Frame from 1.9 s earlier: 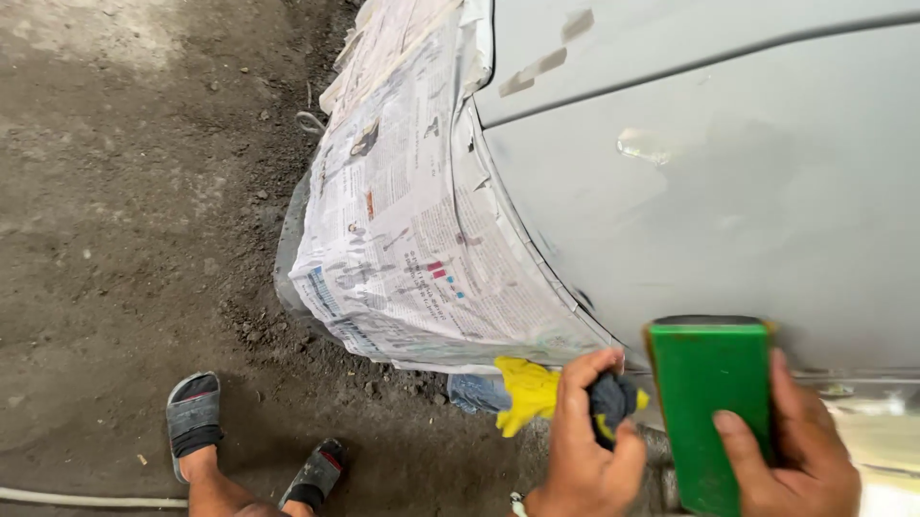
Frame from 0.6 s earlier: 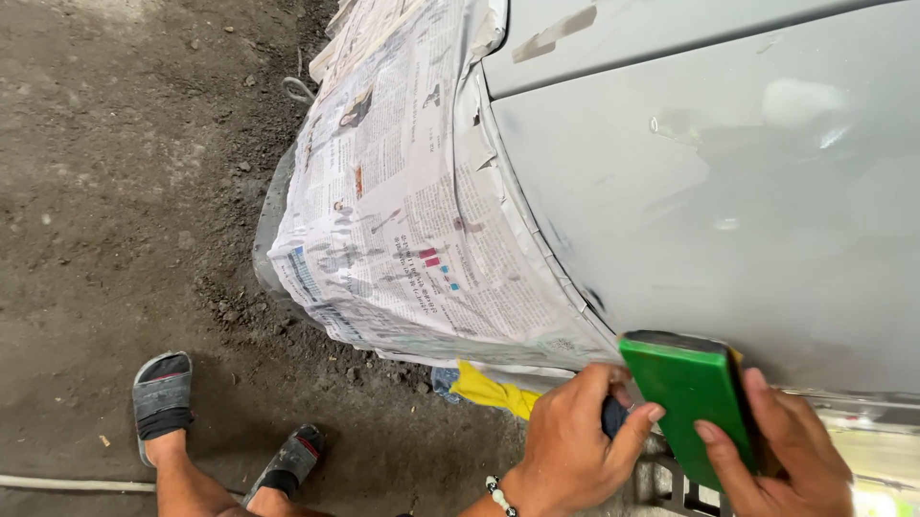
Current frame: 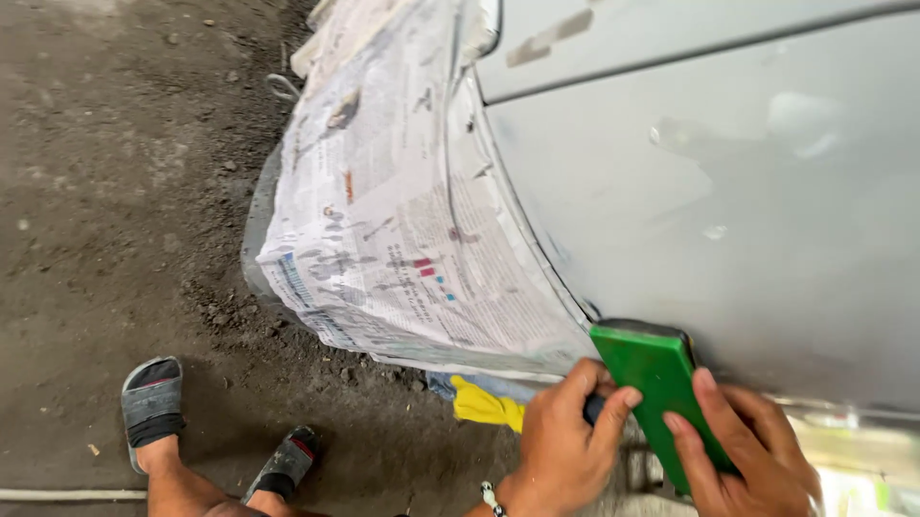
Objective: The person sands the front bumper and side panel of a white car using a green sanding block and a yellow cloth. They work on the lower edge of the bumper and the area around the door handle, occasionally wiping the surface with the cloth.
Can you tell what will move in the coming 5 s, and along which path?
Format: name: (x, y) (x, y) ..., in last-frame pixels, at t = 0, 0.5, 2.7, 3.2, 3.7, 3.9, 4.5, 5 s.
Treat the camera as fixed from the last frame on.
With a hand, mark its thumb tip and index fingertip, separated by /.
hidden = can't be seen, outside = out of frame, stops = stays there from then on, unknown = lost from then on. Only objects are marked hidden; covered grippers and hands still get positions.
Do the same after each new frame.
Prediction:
green sanding block: (658, 402) (647, 386) (670, 352) (602, 410) (574, 421) (572, 433) (553, 425) (551, 399)
yellow and dark gray cloth: (500, 409) (500, 400) (505, 341) (477, 385) (466, 419) (472, 421) (448, 422) (441, 396)
yellow-backed sandpaper sheet: hidden hidden hidden hidden (612, 374) (622, 354) (816, 279) (797, 315)
left hand: (630, 385)/(606, 383) (622, 378)/(603, 374) (613, 361)/(594, 348) (608, 406)/(574, 350) (599, 439)/(571, 374) (593, 461)/(583, 392) (561, 445)/(570, 395) (563, 409)/(552, 375)

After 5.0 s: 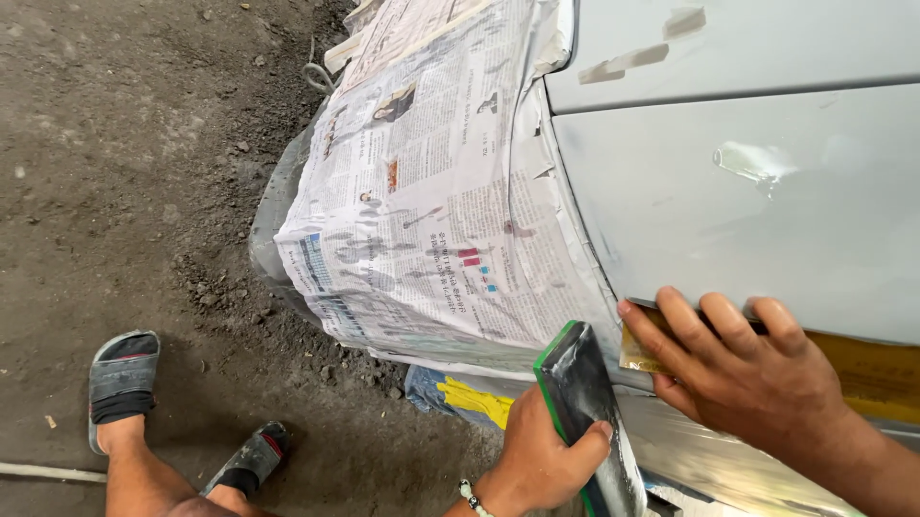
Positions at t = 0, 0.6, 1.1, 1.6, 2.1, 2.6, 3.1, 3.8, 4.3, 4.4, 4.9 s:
green sanding block: (589, 416) (587, 405) (583, 403) (581, 401) (578, 397) (580, 403) (579, 399) (589, 404) (585, 397) (590, 402) (587, 392)
yellow and dark gray cloth: (486, 404) (485, 397) (483, 399) (481, 393) (480, 391) (479, 398) (481, 390) (485, 397) (483, 386) (487, 393) (486, 385)
yellow-backed sandpaper sheet: (819, 366) (808, 365) (807, 385) (808, 384) (812, 379) (806, 384) (807, 385) (849, 401) (837, 390) (832, 367) (839, 365)
left hand: (601, 426)/(590, 395) (601, 419)/(591, 392) (599, 419)/(591, 386) (599, 417)/(584, 379) (598, 417)/(585, 382) (599, 418)/(581, 371) (599, 416)/(578, 349) (604, 418)/(584, 364) (603, 407)/(581, 360) stops
right hand: (659, 362)/(633, 305) (654, 363)/(641, 314) (654, 353)/(639, 304) (655, 358)/(642, 309) (644, 353)/(630, 304) (639, 351)/(628, 301) (638, 353)/(628, 308) (666, 375)/(650, 324) (644, 358)/(630, 308) (647, 364)/(631, 306) (648, 356)/(631, 301)

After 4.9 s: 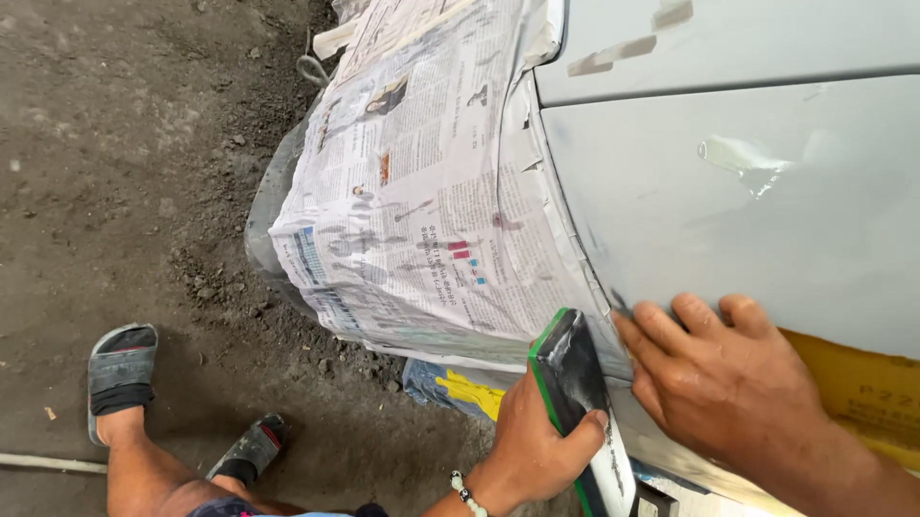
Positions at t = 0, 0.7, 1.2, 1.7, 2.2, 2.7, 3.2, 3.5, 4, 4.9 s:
green sanding block: (579, 402) (580, 410) (579, 412) (629, 396) (821, 426) (808, 422) (763, 414) (739, 409) (736, 406) (658, 364)
yellow and dark gray cloth: (480, 395) (477, 403) (478, 407) (526, 412) (680, 309) (659, 255) (661, 364) (567, 398) (579, 406) (568, 387)
yellow-backed sandpaper sheet: (822, 376) (812, 377) (808, 368) (662, 393) (842, 502) (820, 485) (781, 471) (765, 463) (765, 453) (823, 416)
left hand: (596, 419)/(575, 373) (599, 422)/(575, 363) (596, 421)/(571, 351) (648, 425)/(598, 342) (687, 313)/(709, 292) (654, 248)/(656, 215) (651, 362)/(633, 268) (651, 385)/(651, 291) (667, 398)/(676, 319) (681, 377)/(631, 307)
right hand: (639, 366)/(622, 312) (634, 359)/(624, 310) (631, 355)/(624, 314) (624, 484)/(652, 397) (742, 484)/(803, 468) (742, 483)/(768, 422) (721, 479)/(737, 423) (706, 470)/(729, 408) (698, 466)/(721, 404) (793, 376)/(835, 317)

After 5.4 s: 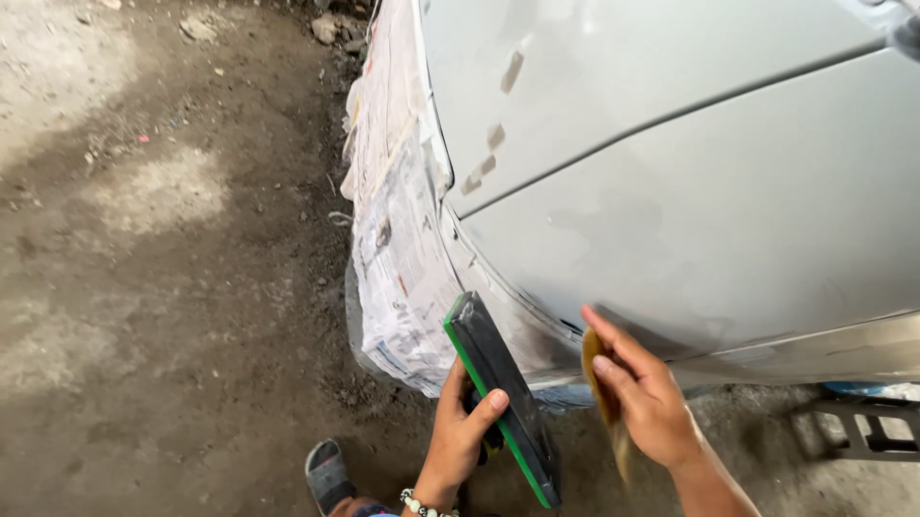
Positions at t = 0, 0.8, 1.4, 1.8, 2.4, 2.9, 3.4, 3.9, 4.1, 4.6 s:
green sanding block: (502, 395) (433, 313) (404, 139) outside outside outside outside outside outside outside
yellow and dark gray cloth: (489, 435) (413, 360) (364, 161) outside outside outside outside outside outside outside
yellow-backed sandpaper sheet: (607, 399) (451, 281) (479, 90) outside outside outside outside outside outside outside
left hand: (504, 395)/(488, 346) (431, 305)/(427, 260) (436, 165)/(386, 104) (517, 16)/outside outside outside outside outside outside outside
right hand: (593, 363)/(584, 312) (441, 216)/(458, 169) (517, 57)/(537, 14) outside outside outside outside outside outside outside/(585, 16)

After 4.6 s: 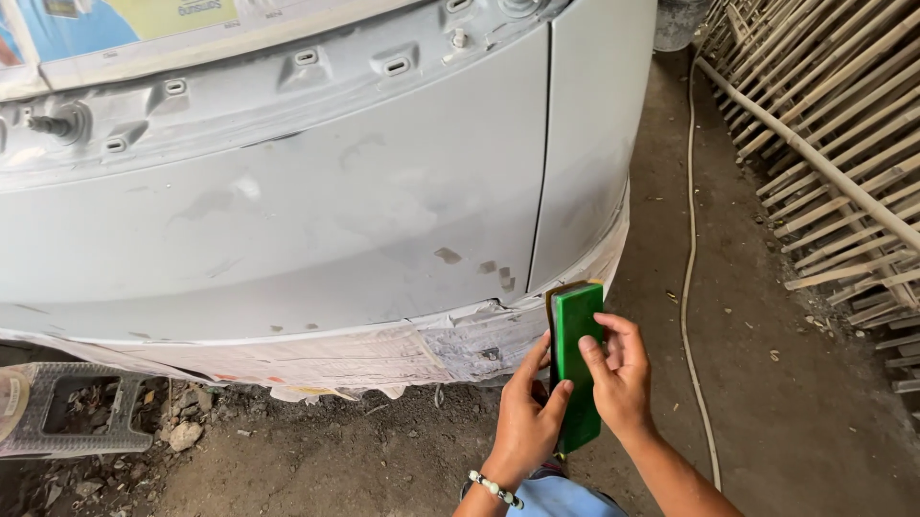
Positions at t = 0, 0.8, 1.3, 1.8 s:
green sanding block: (576, 366) (625, 366) (646, 367) (599, 338)
yellow and dark gray cloth: (540, 391) (590, 439) (603, 375) (594, 386)
yellow-backed sandpaper sheet: (552, 337) (615, 344) (648, 349) (604, 325)
left hand: (569, 389)/(548, 331) (620, 379)/(602, 325) (646, 379)/(634, 326) (600, 430)/(609, 354)
right hand: (586, 342)/(596, 317) (635, 342)/(633, 304) (683, 331)/(635, 316) (636, 346)/(595, 332)

